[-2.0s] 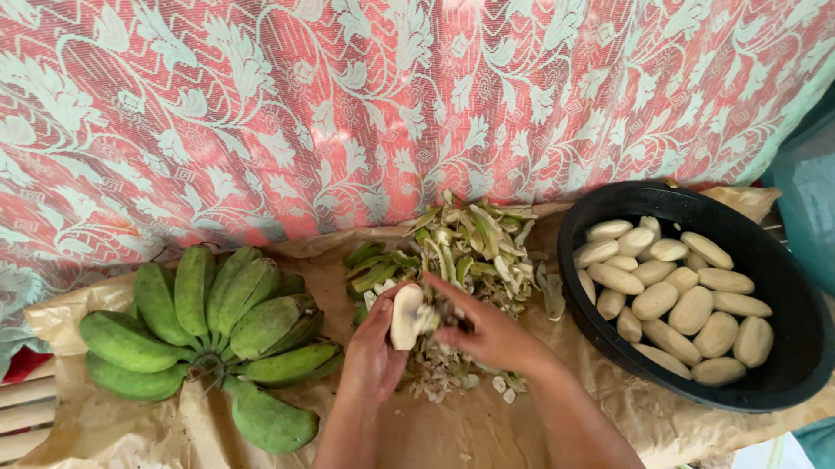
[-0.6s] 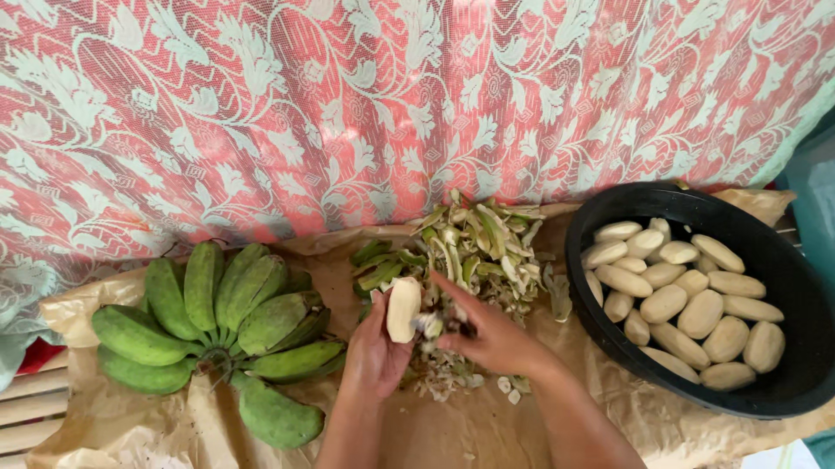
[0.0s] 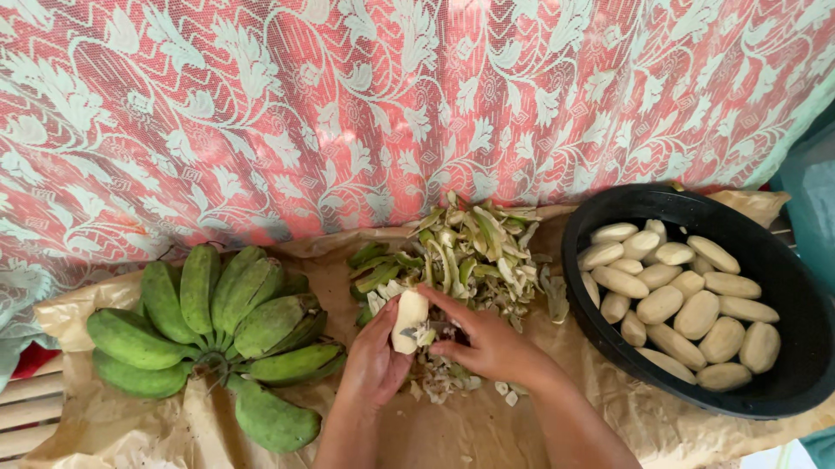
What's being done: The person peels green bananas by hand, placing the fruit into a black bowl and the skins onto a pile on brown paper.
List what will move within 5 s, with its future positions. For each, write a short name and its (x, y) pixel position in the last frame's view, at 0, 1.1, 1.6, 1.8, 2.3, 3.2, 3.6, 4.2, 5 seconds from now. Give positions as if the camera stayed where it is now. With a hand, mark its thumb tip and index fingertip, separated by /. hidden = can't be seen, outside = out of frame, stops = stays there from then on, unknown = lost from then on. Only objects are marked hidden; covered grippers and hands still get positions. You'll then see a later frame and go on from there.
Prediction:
peeled banana: (410, 320) (409, 320) (412, 327) (414, 332) (380, 296) (400, 308) stops
yellow-handled knife: (441, 334) (442, 337) (447, 334) (459, 322) (420, 322) (439, 305) (436, 312) (436, 303) (437, 303)
left hand: (390, 306)/(410, 293) (390, 301)/(410, 292) (396, 304)/(412, 300) (400, 307)/(420, 302) (372, 302)/(352, 279) (394, 329)/(380, 295) (400, 330)/(381, 296) (387, 329)/(379, 292) (373, 319)/(381, 284)
right hand: (434, 349)/(426, 290) (432, 351)/(426, 287) (439, 351)/(426, 291) (445, 329)/(430, 293) (405, 337)/(411, 291) (428, 315)/(427, 284) (425, 327)/(426, 284) (423, 312)/(419, 276) (420, 314)/(418, 275)

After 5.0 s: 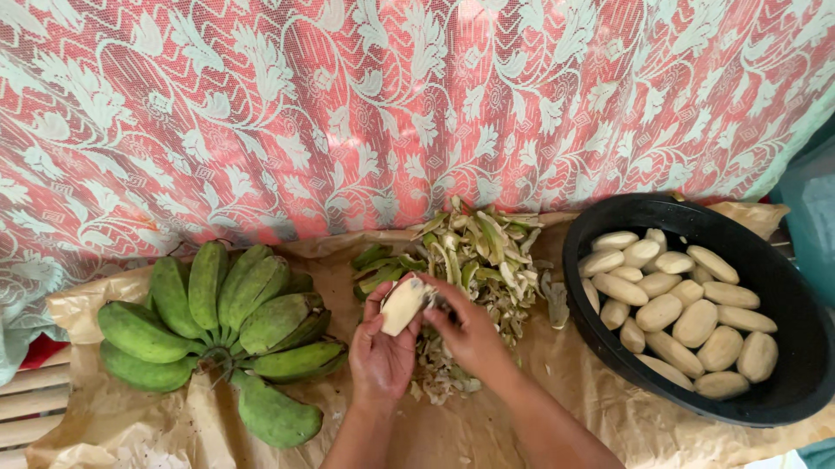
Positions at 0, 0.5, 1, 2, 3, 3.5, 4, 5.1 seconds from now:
peeled banana: (402, 306) (411, 311) (412, 311) (411, 310) (401, 306) (403, 306) (410, 311) (427, 327)
yellow-handled knife: (441, 305) (448, 300) (450, 303) (443, 325) (424, 348) (427, 348) (444, 330) (464, 315)
left hand: (378, 318)/(388, 284) (398, 329)/(391, 283) (415, 341)/(395, 277) (391, 333)/(394, 282) (392, 306)/(398, 274) (391, 305)/(399, 276) (399, 311)/(408, 278) (420, 337)/(429, 296)
right hand: (424, 314)/(424, 277) (442, 306)/(435, 282) (437, 317)/(440, 281) (422, 335)/(438, 274) (414, 365)/(418, 296) (416, 366)/(419, 295) (433, 348)/(438, 277) (446, 324)/(439, 289)

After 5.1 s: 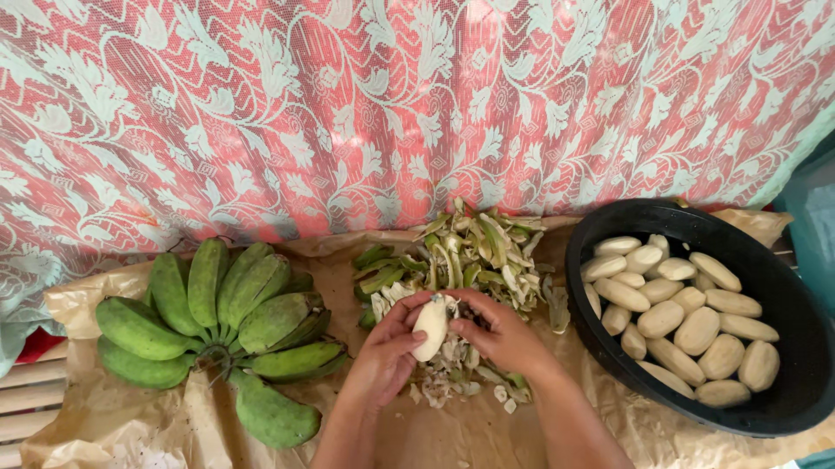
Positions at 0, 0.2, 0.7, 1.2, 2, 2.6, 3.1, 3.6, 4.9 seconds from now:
peeled banana: (429, 328) (428, 316) (428, 323) (383, 318) (410, 327) (413, 328) (412, 334) (417, 334) (407, 325)
yellow-handled knife: (466, 317) (459, 339) (473, 308) (433, 364) (436, 353) (438, 349) (448, 328) (451, 337) (449, 317)
left hand: (422, 338)/(431, 297) (422, 335)/(426, 295) (431, 334)/(433, 304) (347, 296)/(386, 289) (391, 298)/(423, 287) (395, 303)/(419, 288) (399, 298)/(430, 286) (402, 303)/(428, 291) (377, 296)/(412, 288)
right hand: (448, 325)/(441, 290) (443, 352)/(442, 288) (462, 318)/(455, 289) (420, 386)/(399, 328) (421, 372)/(420, 299) (426, 366)/(429, 301) (430, 341)/(424, 303) (434, 355)/(428, 299) (439, 331)/(433, 296)

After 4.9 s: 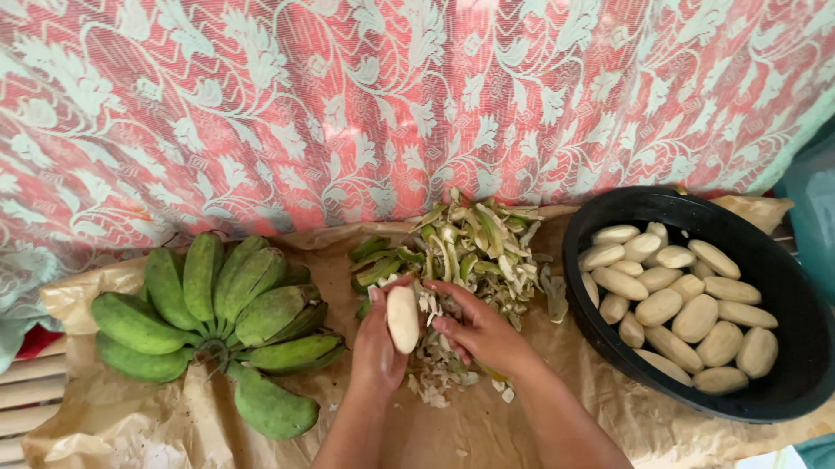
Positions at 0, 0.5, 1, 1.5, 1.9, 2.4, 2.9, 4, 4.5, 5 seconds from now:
peeled banana: (403, 319) (388, 307) (392, 310) (402, 319) (400, 319) (410, 323) (393, 313) (398, 322) (399, 325) (404, 327)
yellow-handled knife: (445, 310) (423, 337) (435, 315) (440, 316) (451, 304) (445, 322) (450, 312) (450, 317) (440, 335) (434, 353)
left hand: (372, 291)/(407, 281) (361, 296)/(377, 277) (362, 300)/(382, 281) (372, 294)/(396, 283) (384, 297)/(407, 278) (392, 301)/(408, 293) (362, 292)/(400, 284) (379, 297)/(401, 291) (382, 298)/(401, 295) (387, 304)/(397, 304)
right hand: (435, 325)/(428, 290) (407, 352)/(405, 298) (422, 322)/(422, 297) (424, 329)/(429, 274) (437, 312)/(454, 254) (428, 338)/(421, 290) (441, 322)/(441, 277) (438, 331)/(433, 283) (427, 352)/(426, 287) (423, 367)/(420, 298)

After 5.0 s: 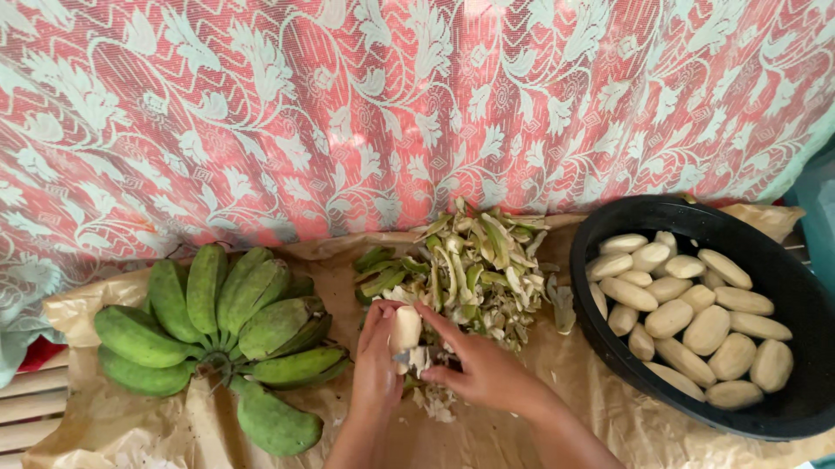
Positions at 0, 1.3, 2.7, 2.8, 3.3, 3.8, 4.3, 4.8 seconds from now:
peeled banana: (406, 334) (392, 313) (700, 332) stops
yellow-handled knife: (436, 361) (449, 319) (434, 367) (434, 362) (464, 262) (518, 285) (463, 253) (440, 281)
single green banana: hidden hidden hidden (374, 245) (433, 255) (517, 210) (419, 258) (407, 274)
small bunch of green bananas: (378, 274) (378, 274) (375, 298) (371, 282) (385, 286) (364, 292) (352, 295) (352, 295)
left hand: (389, 311)/(399, 310) (391, 306)/(371, 274) (359, 297)/(359, 293) (352, 271)/(353, 265) (392, 301)/(404, 265) (333, 290)/(336, 263) (434, 265)/(426, 244) (386, 268)/(398, 252)
right hand: (425, 375)/(422, 304) (441, 328)/(442, 288) (426, 385)/(414, 344) (425, 382)/(417, 341) (429, 277)/(451, 234) (526, 202)/(520, 211) (438, 281)/(462, 214) (424, 293)/(426, 254)

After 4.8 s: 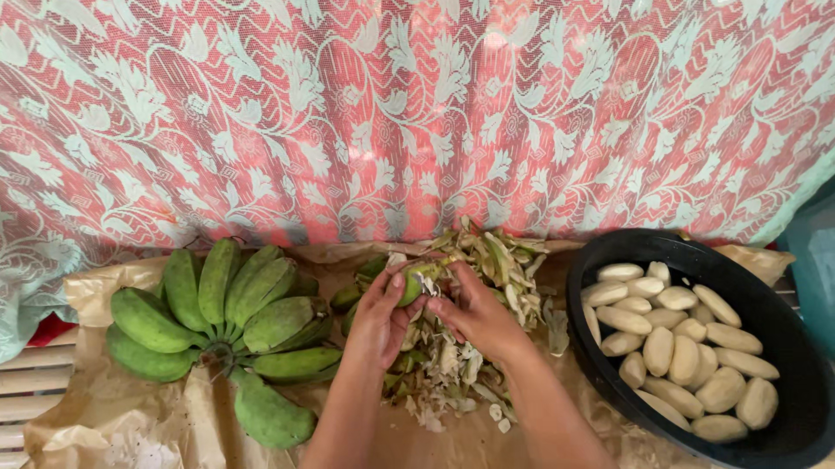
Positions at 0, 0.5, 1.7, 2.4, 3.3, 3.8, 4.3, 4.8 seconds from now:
yellow-handled knife: (444, 292) (472, 319) (473, 323) (491, 313) (508, 327) (484, 335) (488, 346) (486, 350)
single green banana: (414, 284) (422, 289) (391, 269) hidden (468, 254) (443, 263) (441, 269) (448, 272)
left hand: (394, 276)/(407, 263) (418, 295)/(418, 277) (386, 282)/(372, 264) (371, 280)/(369, 267) (468, 269)/(453, 240) (452, 287)/(435, 260) (431, 289)/(424, 259) (429, 294)/(424, 271)
right hand: (428, 301)/(432, 266) (442, 277)/(447, 277) (442, 281)/(437, 256) (484, 246)/(482, 249) (497, 265)/(491, 258) (460, 285)/(460, 259) (461, 286)/(451, 270) (456, 287)/(450, 279)

